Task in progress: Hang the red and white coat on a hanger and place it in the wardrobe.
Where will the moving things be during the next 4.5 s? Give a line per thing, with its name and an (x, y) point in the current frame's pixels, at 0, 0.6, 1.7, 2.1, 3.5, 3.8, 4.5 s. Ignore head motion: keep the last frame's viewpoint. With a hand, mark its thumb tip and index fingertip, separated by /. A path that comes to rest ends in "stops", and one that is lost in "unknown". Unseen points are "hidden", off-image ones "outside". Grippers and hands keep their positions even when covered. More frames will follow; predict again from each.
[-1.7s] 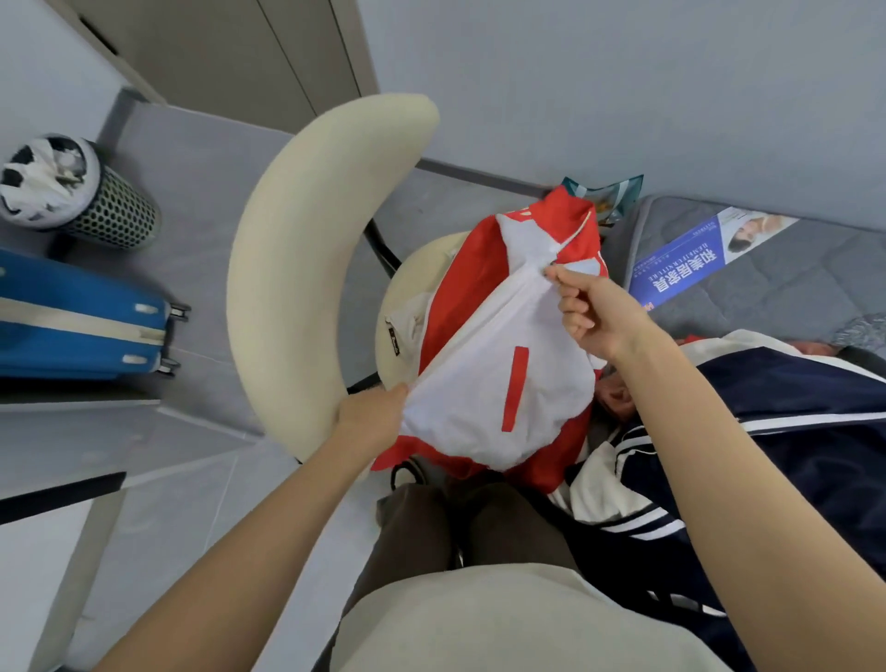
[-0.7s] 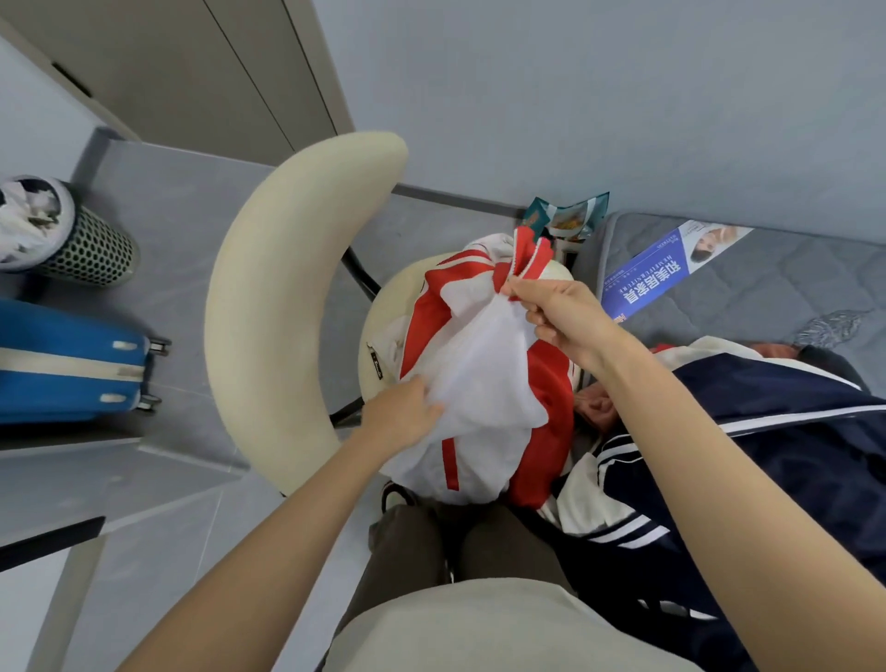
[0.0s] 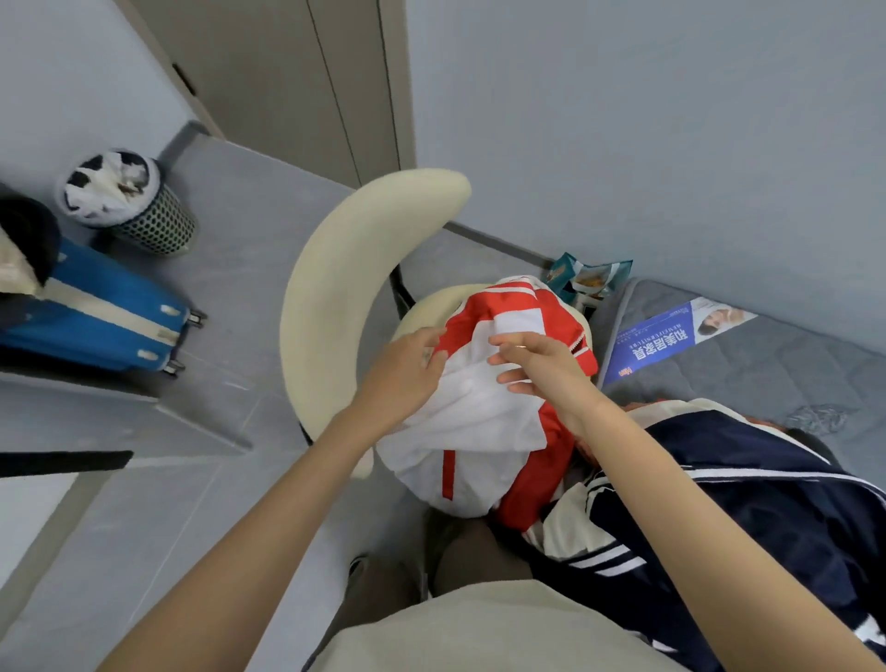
left hand: (442, 348)/(445, 324) outside unknown
right hand: (504, 345)/(487, 337) outside unknown

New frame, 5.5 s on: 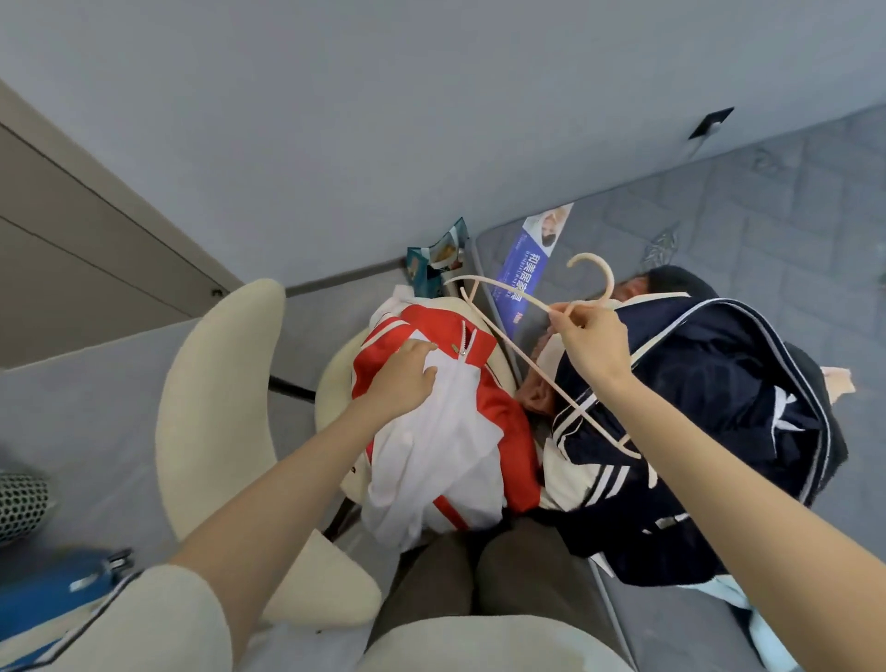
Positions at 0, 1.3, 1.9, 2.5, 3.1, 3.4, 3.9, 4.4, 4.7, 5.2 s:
red and white jacket: (443, 423) (437, 421) (436, 439) (427, 444) (425, 466) (432, 457) (422, 419) (431, 431) (438, 433) (431, 438)
pink plastic hanger: (554, 339) (487, 307) (472, 358) (472, 365) (446, 364) (433, 359) (424, 297) (439, 332) (439, 335) (429, 339)
left hand: (435, 362)/(435, 339) (406, 338)/(414, 333) (439, 372)/(436, 381) (398, 356)/(397, 369) (388, 364)/(383, 383) (361, 367)/(365, 381) (341, 308)/(348, 318) (383, 336)/(366, 330) (413, 358)/(401, 365) (396, 368)/(390, 364)
right hand: (556, 310)/(541, 317) (482, 296)/(495, 302) (438, 335)/(430, 341) (427, 345)/(424, 339) (437, 369)/(447, 366) (480, 352)/(476, 345) (486, 278)/(485, 281) (492, 337)/(480, 330) (476, 326)/(476, 329) (455, 328)/(456, 332)

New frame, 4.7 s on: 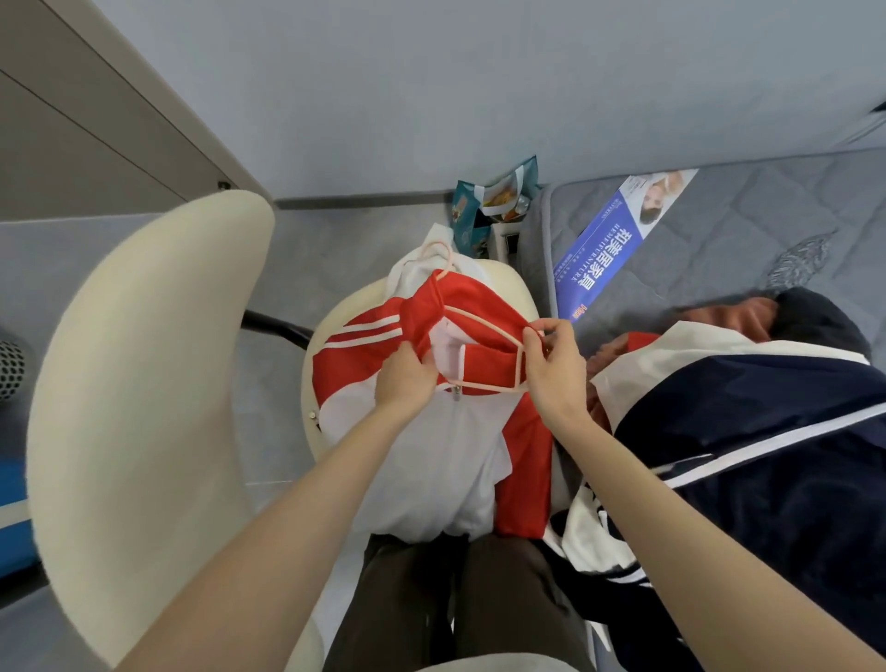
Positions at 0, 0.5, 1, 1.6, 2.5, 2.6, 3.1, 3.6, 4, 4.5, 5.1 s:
red and white jacket: (443, 416) (435, 415) (437, 429) (443, 444) (438, 445) (433, 446) (426, 438) (425, 437) (429, 440) (435, 441) (429, 447)
pink plastic hanger: (478, 333) (462, 335) (483, 361) (474, 370) (468, 356) (463, 355) (456, 343) (444, 345) (478, 356) (463, 392) (359, 326)
left hand: (434, 344)/(417, 346) (408, 354)/(402, 343) (468, 342)/(478, 334) (456, 358)/(454, 376) (460, 401)/(466, 371) (448, 401)/(457, 378) (435, 368)/(442, 361) (378, 352)/(384, 362) (440, 373)/(459, 330) (438, 376)/(447, 379) (414, 373)/(422, 350)
right hand: (532, 327)/(530, 330) (500, 319)/(500, 324) (512, 343)/(505, 348) (501, 403)/(502, 399) (522, 404)/(519, 404) (488, 422)/(484, 425) (451, 411)/(452, 422) (460, 436)/(481, 437) (440, 401)/(508, 370) (523, 404)/(526, 405) (473, 405)/(452, 380)

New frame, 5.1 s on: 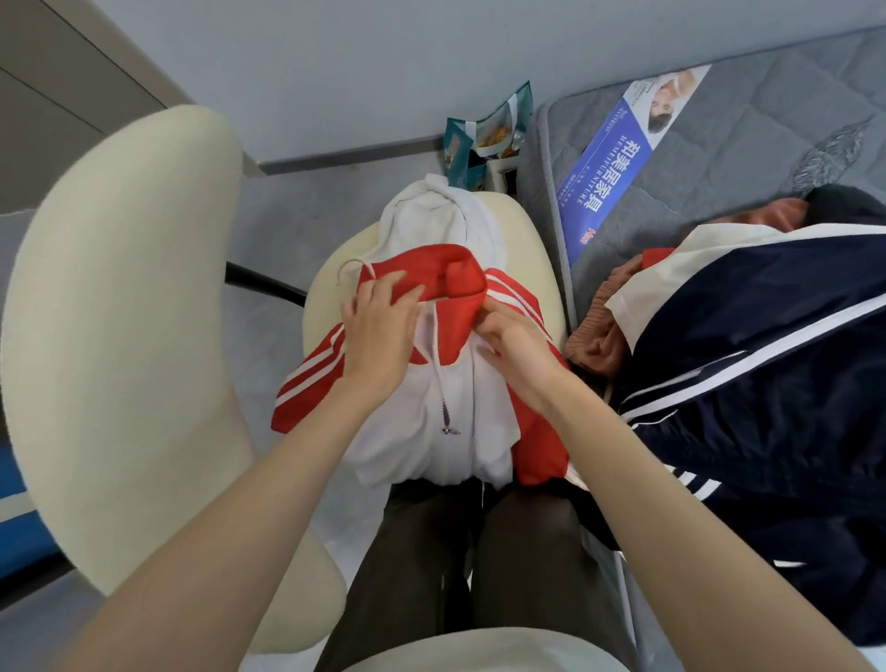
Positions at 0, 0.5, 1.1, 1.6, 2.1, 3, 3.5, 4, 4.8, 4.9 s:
red and white jacket: (436, 381) (422, 374) (418, 373) (413, 377) (415, 378) (413, 371) (407, 371) (414, 372) (415, 418) (418, 422)
left hand: (414, 306)/(421, 283) (462, 431)/(435, 427) (450, 419)/(451, 432) (447, 422)/(449, 426) (436, 425)/(443, 426) (437, 418)/(424, 438) (431, 411)/(414, 422) (444, 409)/(438, 417) (454, 475)/(444, 483) (448, 489)/(438, 497)
right hand: (478, 332)/(454, 307) (504, 395)/(464, 384) (493, 395)/(463, 386) (462, 435)/(454, 409) (442, 430)/(439, 428) (431, 396)/(433, 405) (427, 388)/(423, 396) (434, 385)/(437, 389) (440, 382)/(437, 391) (425, 368)/(428, 379)

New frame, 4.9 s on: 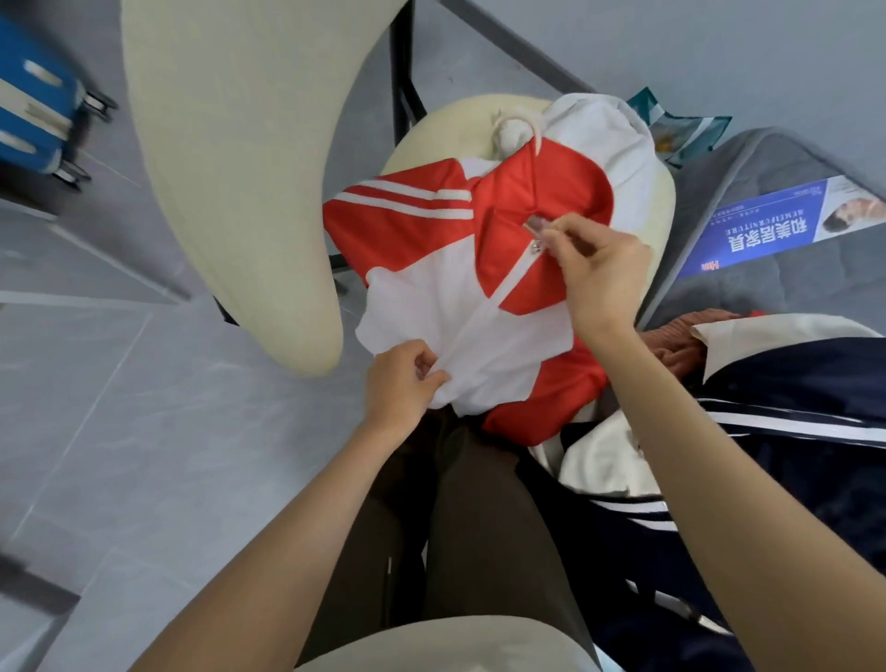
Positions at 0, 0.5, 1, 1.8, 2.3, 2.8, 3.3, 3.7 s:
red and white jacket: (485, 284) (489, 292) (502, 282) (447, 550) outside outside hidden hidden
pink plastic hanger: (522, 125) (522, 125) (522, 125) (542, 328) (434, 585) (282, 670) outside hidden
left hand: (446, 371)/(432, 371) (463, 323)/(453, 322) (494, 274)/(474, 246) (403, 531)/(377, 438) outside outside unknown
right hand: (552, 232)/(544, 245) (546, 227)/(531, 225) (547, 226)/(527, 223) (480, 488)/(488, 436) outside unknown

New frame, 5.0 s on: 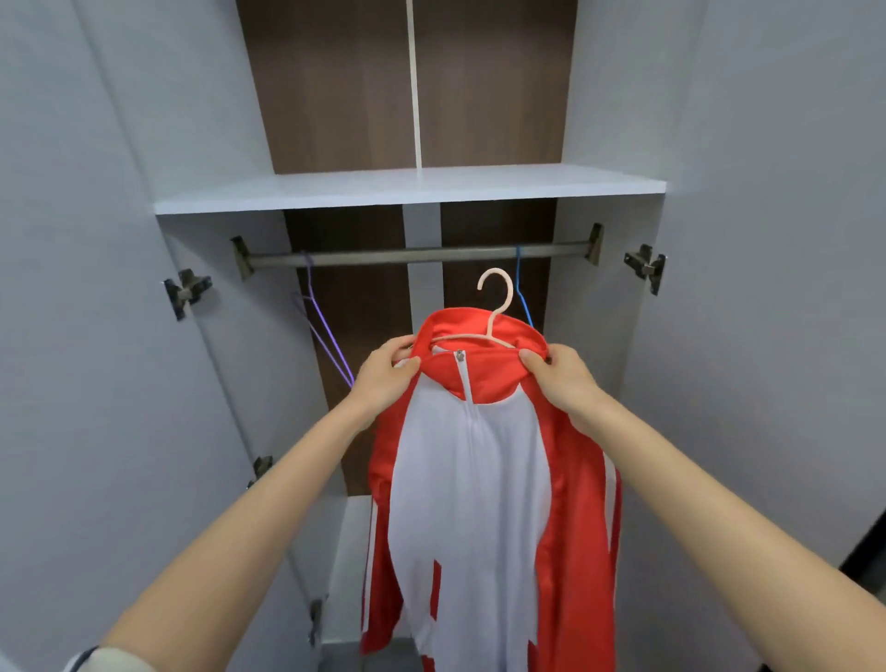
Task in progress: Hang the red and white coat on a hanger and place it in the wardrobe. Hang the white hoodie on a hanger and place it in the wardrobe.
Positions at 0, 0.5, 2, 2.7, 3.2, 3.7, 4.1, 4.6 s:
red and white jacket: (485, 499) (491, 394) (482, 396) (482, 396) (482, 396) (482, 396) hidden hidden
pink plastic hanger: (489, 326) (480, 262) (477, 270) (477, 270) hidden hidden hidden hidden
left hand: (417, 355)/(415, 334) (426, 286)/(424, 258) (486, 340)/(480, 317) (601, 633)/(614, 582) outside unknown
right hand: (521, 348)/(522, 367) (495, 284)/(489, 294) (540, 358)/(530, 351) outside unknown

